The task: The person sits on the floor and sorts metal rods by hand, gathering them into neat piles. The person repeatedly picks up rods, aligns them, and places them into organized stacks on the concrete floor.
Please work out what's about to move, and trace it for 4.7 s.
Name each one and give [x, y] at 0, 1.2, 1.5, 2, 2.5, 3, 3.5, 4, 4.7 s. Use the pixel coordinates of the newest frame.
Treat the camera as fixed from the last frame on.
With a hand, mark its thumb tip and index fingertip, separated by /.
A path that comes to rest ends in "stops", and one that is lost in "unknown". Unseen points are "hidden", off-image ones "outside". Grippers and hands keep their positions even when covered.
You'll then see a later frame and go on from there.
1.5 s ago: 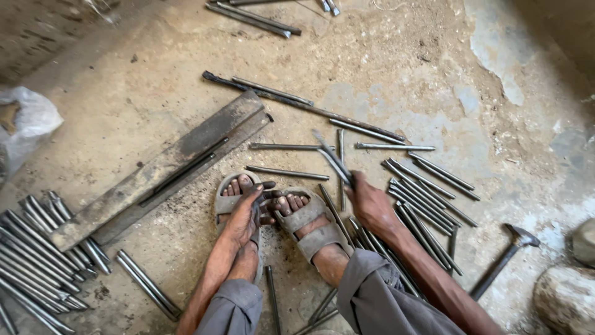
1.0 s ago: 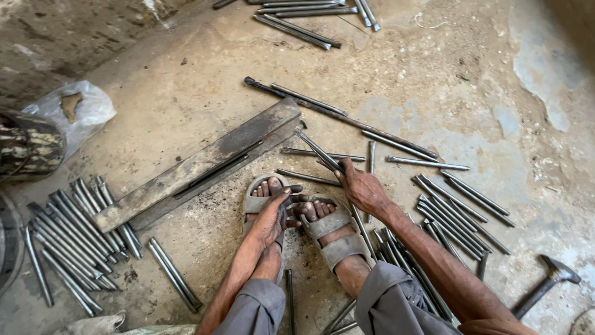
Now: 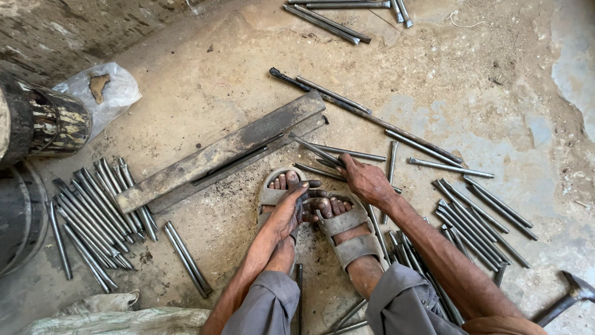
small bunch of steel rods: [329, 158] [328, 170] stops
pointed steel rod: hidden hidden hidden hidden [358, 168] [333, 164] stops
large bundle of steel rods: hidden hidden hidden hidden hidden hidden [441, 270] [449, 278] [444, 230]
left hand: [304, 184]/[318, 183] [300, 188]/[313, 187] [298, 189]/[310, 190] [306, 186]/[320, 187] [314, 185]/[327, 185] [285, 185]/[299, 184] [291, 189]/[307, 189] [297, 192]/[312, 191] [315, 191]/[328, 190]
right hand: [340, 171]/[345, 161] [348, 177]/[356, 160] [413, 220]/[429, 213] [436, 233]/[448, 229] [343, 166]/[347, 157] [407, 241]/[429, 230] [416, 290]/[452, 261] [419, 292]/[458, 276] [431, 234]/[452, 211]

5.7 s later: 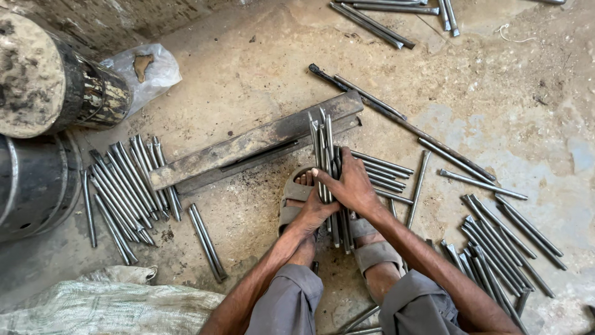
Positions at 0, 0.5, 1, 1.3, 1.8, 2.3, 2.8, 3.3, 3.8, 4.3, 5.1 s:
large bundle of steel rods: [331, 181] [334, 179] [344, 181] [346, 182] [346, 182] [347, 181] [352, 184] [354, 184] [358, 187] stops
left hand: [343, 206]/[325, 176] [349, 199]/[344, 178] [356, 199]/[347, 177] [358, 203]/[349, 178] [359, 200]/[349, 183] [358, 201]/[348, 183] [362, 206]/[349, 181] [357, 200]/[348, 184] [359, 205]/[351, 191] [358, 206]/[353, 193] [353, 200]/[349, 189]
right hand: [317, 174]/[348, 149] [342, 176]/[349, 168] [355, 183]/[366, 172] [360, 188]/[373, 172] [381, 174]/[385, 167] [369, 174]/[376, 170] [366, 180]/[379, 176] [367, 178]/[369, 179] [362, 184]/[362, 186] [367, 181]/[366, 182] [370, 182]/[368, 186]

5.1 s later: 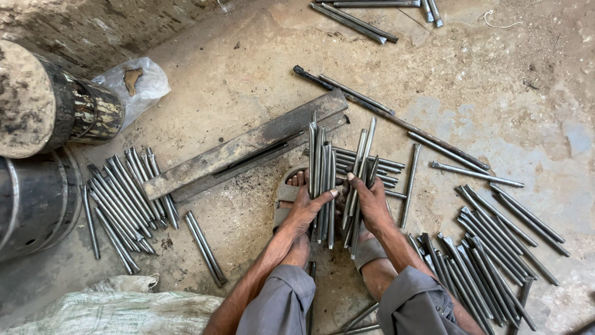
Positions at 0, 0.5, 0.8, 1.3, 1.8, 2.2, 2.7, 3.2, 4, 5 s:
large bundle of steel rods: [340, 184] [341, 185] [340, 185] [340, 189] [342, 189] [341, 191] [341, 188] [342, 189] [350, 193] [366, 147]
left hand: [334, 197]/[332, 187] [335, 194]/[333, 184] [334, 192]/[332, 184] [338, 198]/[335, 188] [332, 192]/[330, 184] [340, 205]/[335, 188] [333, 191]/[335, 184] [336, 195]/[333, 190] [338, 198]/[336, 193] [325, 183]/[327, 187]
right hand: [350, 178]/[350, 182] [340, 182]/[345, 187] [345, 182]/[347, 187] [342, 187]/[345, 188] [343, 186]/[348, 185] [340, 189]/[343, 188] [343, 189]/[344, 186] [344, 191]/[347, 186] [346, 191]/[352, 187] [352, 153]/[358, 139]

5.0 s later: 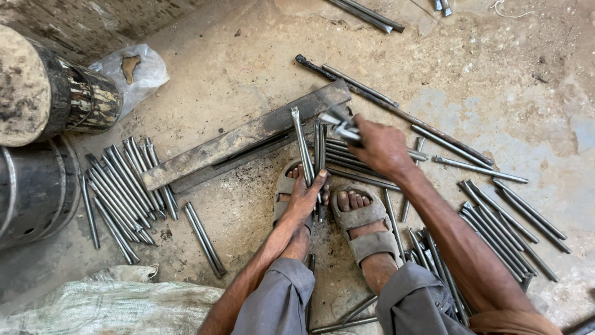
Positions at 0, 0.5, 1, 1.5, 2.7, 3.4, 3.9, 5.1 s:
large bundle of steel rods: [367, 140] [364, 144] [363, 148] [362, 155] stops
handful of steel chisel rods: [311, 163] [289, 156] [290, 162] [293, 161] [324, 165] [328, 166] [335, 171] [353, 133]
left hand: [325, 176]/[326, 180] [309, 167]/[311, 172] [309, 169]/[311, 175] [312, 168]/[313, 174] [331, 187]/[333, 188] [332, 188]/[334, 188] [325, 181]/[331, 188] [307, 165]/[310, 168]
right hand: [353, 146]/[359, 132] [348, 157]/[351, 135] [337, 156]/[353, 128] [338, 166]/[352, 132] [337, 169]/[343, 159] [336, 172]/[341, 165] [361, 160]/[354, 163] [348, 147]/[360, 147]

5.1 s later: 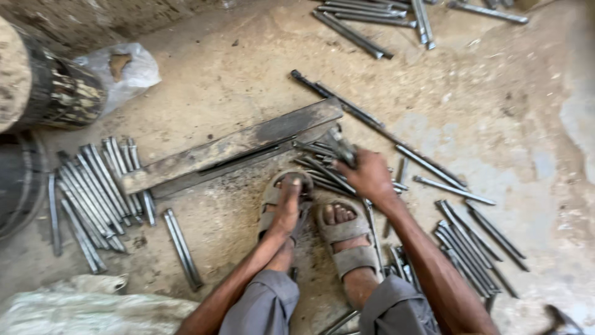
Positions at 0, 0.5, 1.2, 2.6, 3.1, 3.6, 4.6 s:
handful of steel chisel rods: [346, 154] [372, 150] [389, 188] stops
bunch of pointed steel rods: hidden hidden hidden [478, 311] [478, 311] [478, 311] [461, 309]
left hand: [296, 181]/[298, 183] [302, 176]/[317, 181] [292, 179]/[305, 187] [300, 193]/[313, 200] [300, 192]/[313, 200] [302, 194]/[315, 201] [307, 196]/[316, 201]
right hand: [338, 166]/[349, 167] [345, 168]/[356, 153] [334, 182]/[340, 168] [411, 283]/[437, 272] [445, 308]/[479, 298] [447, 328]/[482, 298] [439, 324]/[462, 302]

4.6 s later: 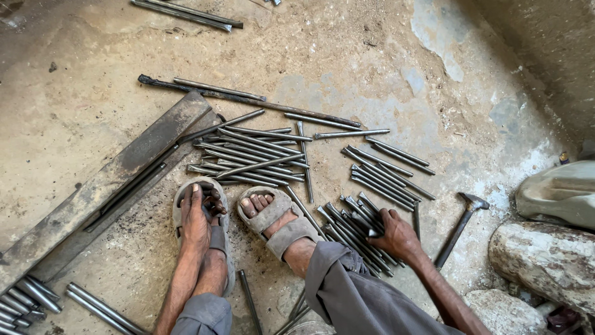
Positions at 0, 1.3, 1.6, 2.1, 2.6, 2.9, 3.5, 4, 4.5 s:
bunch of pointed steel rods: [376, 221] [335, 183] [237, 180] [178, 194] [194, 192] [200, 202] [203, 205] [193, 206] [196, 204]
single steel rod: hidden hidden hidden hidden hidden [237, 165] [201, 146] [228, 147] [225, 155]
left hand: [197, 187]/[210, 187] [215, 184]/[204, 175] [228, 186]/[226, 172] [190, 194]/[182, 180] [206, 189]/[201, 178] [192, 189]/[181, 185] [193, 188]/[193, 178] [185, 189]/[185, 180] [190, 191]/[183, 185]
right hand: [370, 241]/[382, 215] [325, 182]/[330, 184] [226, 179]/[232, 166] [202, 214]/[201, 184] [218, 202]/[222, 182] [237, 179]/[241, 177] [185, 155]/[208, 149] [210, 160]/[214, 136] [202, 204]/[219, 180]

